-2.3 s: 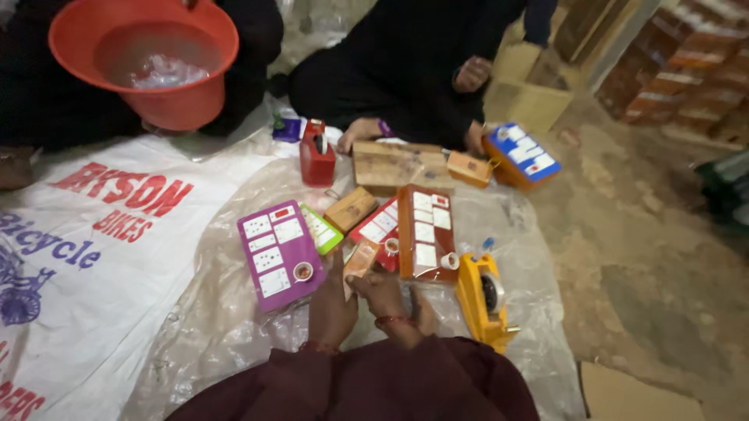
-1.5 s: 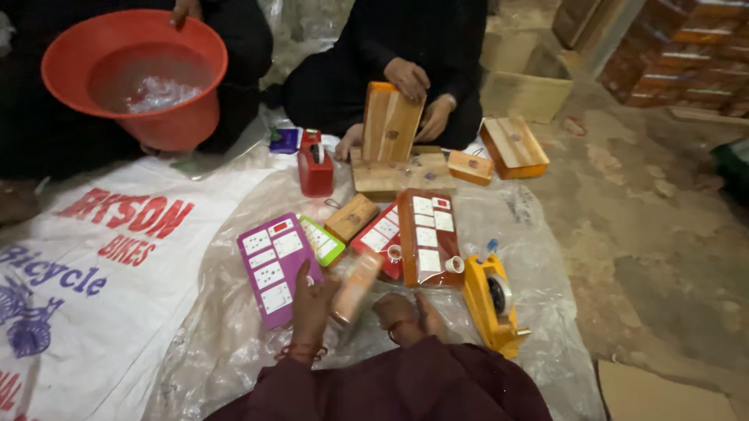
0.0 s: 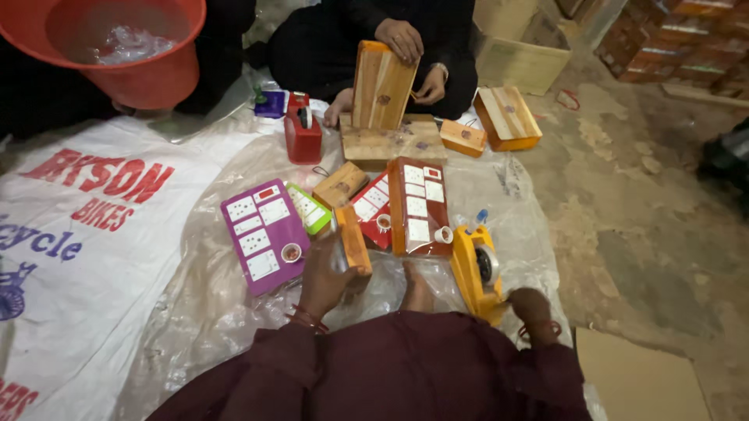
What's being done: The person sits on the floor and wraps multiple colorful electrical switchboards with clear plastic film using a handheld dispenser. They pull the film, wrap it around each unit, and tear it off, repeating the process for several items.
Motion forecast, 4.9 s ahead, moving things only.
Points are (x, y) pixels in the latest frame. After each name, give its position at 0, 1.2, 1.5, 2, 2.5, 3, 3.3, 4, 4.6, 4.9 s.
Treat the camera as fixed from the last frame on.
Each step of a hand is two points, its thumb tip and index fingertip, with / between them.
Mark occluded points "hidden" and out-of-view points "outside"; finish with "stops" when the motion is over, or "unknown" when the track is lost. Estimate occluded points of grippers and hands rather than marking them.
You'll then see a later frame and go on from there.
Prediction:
dark green switchboard with orange wooden sides: (351, 246) (365, 257) (359, 246) (359, 247) (343, 247) (361, 257) stops
left hand: (359, 267)/(340, 232) (369, 271)/(327, 249) (366, 261)/(324, 248) (366, 265)/(316, 241) (354, 262)/(315, 221) (358, 269)/(371, 239) (357, 268)/(358, 229) (376, 278)/(364, 240) (373, 266)/(321, 231) (374, 262)/(331, 226)
right hand: (514, 298)/(513, 295) (432, 310)/(429, 303) (365, 265)/(365, 261) (366, 272)/(373, 243) (349, 306)/(348, 289) (367, 282)/(368, 244) (384, 296)/(375, 267) (464, 250)/(466, 249) (519, 298)/(519, 291) (504, 304)/(499, 305)

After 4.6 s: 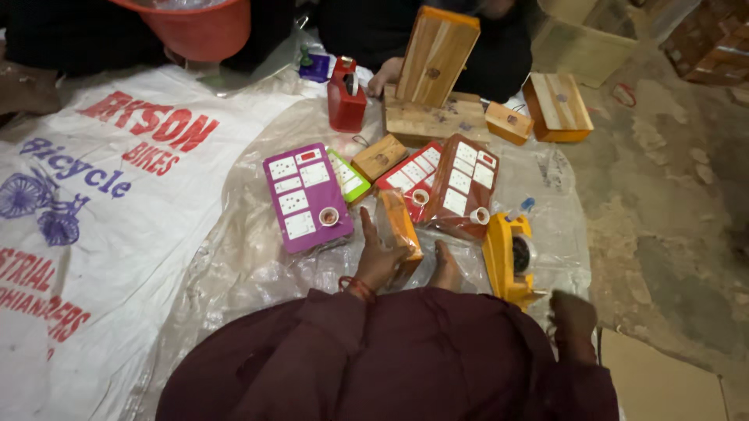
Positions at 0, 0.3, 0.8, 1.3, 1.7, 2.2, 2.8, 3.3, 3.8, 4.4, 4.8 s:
dark green switchboard with orange wooden sides: (399, 232) (399, 235) (408, 232) (410, 241) (390, 240) (399, 248) (394, 248) (427, 255) (416, 269) (424, 243) (421, 240)
left hand: (409, 250)/(359, 208) (410, 245)/(370, 205) (423, 252)/(378, 217) (419, 261)/(371, 220) (390, 244)/(351, 215) (368, 228)/(334, 215) (356, 235)/(335, 233) (391, 256)/(374, 250) (385, 303)/(388, 237) (398, 270)/(385, 220) (399, 265)/(383, 219)
right hand: (547, 298)/(548, 292) (533, 302)/(527, 303) (425, 257)/(417, 255) (418, 238)/(425, 217) (389, 288)/(411, 233) (414, 260)/(420, 227) (438, 237)/(439, 229) (425, 237)/(464, 211) (455, 241)/(446, 239) (476, 251)/(471, 231) (561, 296)/(558, 291)

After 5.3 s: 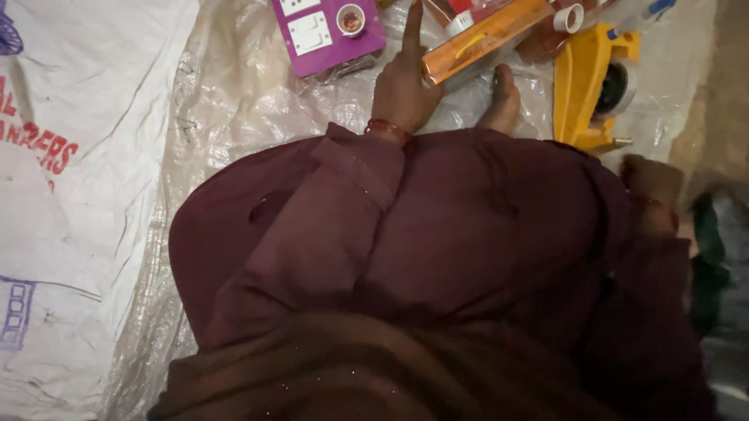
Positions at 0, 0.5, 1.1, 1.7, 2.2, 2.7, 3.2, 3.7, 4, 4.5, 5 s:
dark green switchboard with orange wooden sides: (486, 41) (476, 48) (479, 34) (435, 80) (437, 60) (440, 73) (450, 70) (450, 67) (454, 76) (418, 40) (453, 68)
left hand: (440, 81)/(411, 4) (452, 77)/(414, 8) (448, 66)/outside (421, 120)/(423, 12) (436, 92)/outside (440, 108)/(400, 13) (446, 103)/(410, 10) (442, 104)/(407, 15) (448, 105)/(421, 21) (418, 68)/(368, 1) (448, 100)/(432, 10)
right hand: (616, 166)/(622, 168) (498, 98)/(499, 94) (448, 76)/(450, 84) (639, 111)/(639, 125) (622, 146)/(627, 142) (604, 174)/(607, 178) (625, 174)/(626, 171) (571, 113)/(574, 116) (466, 51)/(473, 64) (481, 49)/(483, 57) (461, 35)/(473, 58)

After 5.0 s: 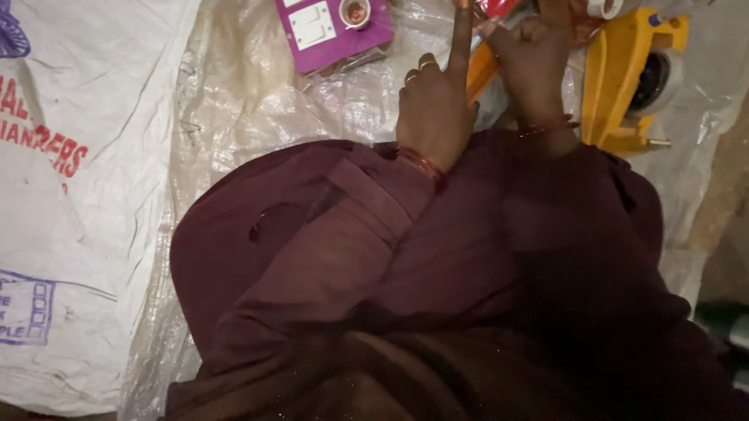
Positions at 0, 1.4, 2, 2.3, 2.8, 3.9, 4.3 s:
dark green switchboard with orange wooden sides: (480, 68) (443, 65) (464, 61) (465, 60) (479, 56) (467, 59) (471, 52)
left hand: (472, 105)/(456, 6) (451, 94)/outside (465, 94)/outside (469, 96)/outside (469, 95)/outside (472, 68)/outside (462, 67)/outside
right hand: (492, 26)/(504, 53) (679, 76)/(681, 85) (673, 173)/(681, 171) (643, 174)/(655, 170) (506, 24)/(506, 40) (466, 63)/(469, 79) (466, 66)/(472, 74)

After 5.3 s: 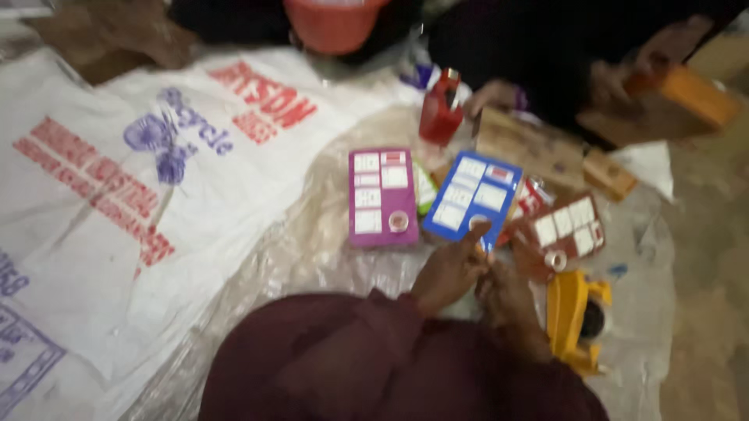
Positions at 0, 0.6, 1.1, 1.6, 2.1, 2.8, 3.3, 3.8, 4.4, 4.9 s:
dark green switchboard with orange wooden sides: (482, 255) (482, 258) (471, 271) (453, 285) (467, 272) (450, 275) (463, 282) (461, 281) (452, 273) (468, 275)
left hand: (485, 271)/(486, 227) (483, 252)/(489, 211) (481, 250)/(484, 223) (446, 243)/(449, 233) (452, 292)/(459, 240) (442, 287)/(434, 228) (439, 310)/(443, 239) (429, 321)/(427, 247) (428, 308)/(426, 239) (446, 302)/(434, 243)
right hand: (497, 261)/(489, 267) (496, 251)/(485, 254) (504, 259)/(497, 274) (479, 275)/(482, 288) (461, 276)/(472, 297) (458, 304)/(466, 302) (636, 394)/(634, 394) (633, 383)/(632, 387) (586, 325)/(577, 334) (455, 281)/(463, 295)

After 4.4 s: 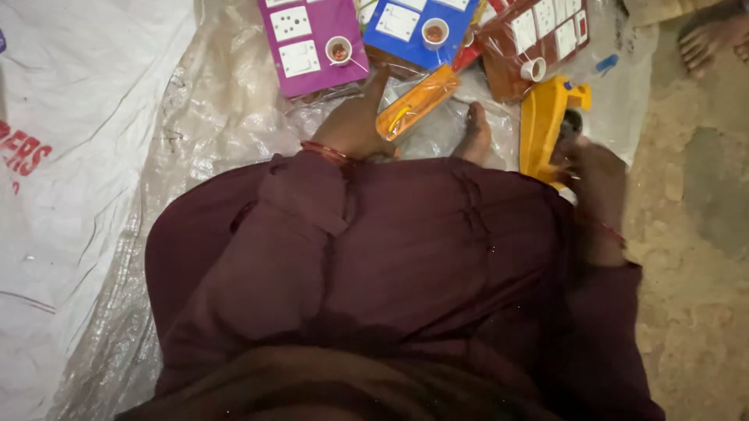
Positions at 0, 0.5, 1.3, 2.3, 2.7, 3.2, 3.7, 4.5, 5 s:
dark green switchboard with orange wooden sides: (417, 105) (437, 105) (418, 108) (423, 111) (419, 71) (428, 91) (441, 98) (451, 90) (434, 124)
left hand: (391, 154)/(380, 63) (412, 142)/(391, 68) (398, 123)/(376, 45) (393, 71)/(382, 73) (367, 46)/(380, 43) (424, 81)/(391, 31) (423, 134)/(426, 53) (431, 133)/(430, 42) (437, 138)/(453, 53)
right hand: (571, 144)/(559, 155) (421, 116)/(431, 131) (417, 130)/(416, 128) (516, 105)/(483, 81) (488, 127)/(495, 76) (411, 144)/(443, 107) (620, 169)/(619, 169) (589, 224)/(591, 226) (438, 124)/(448, 130)

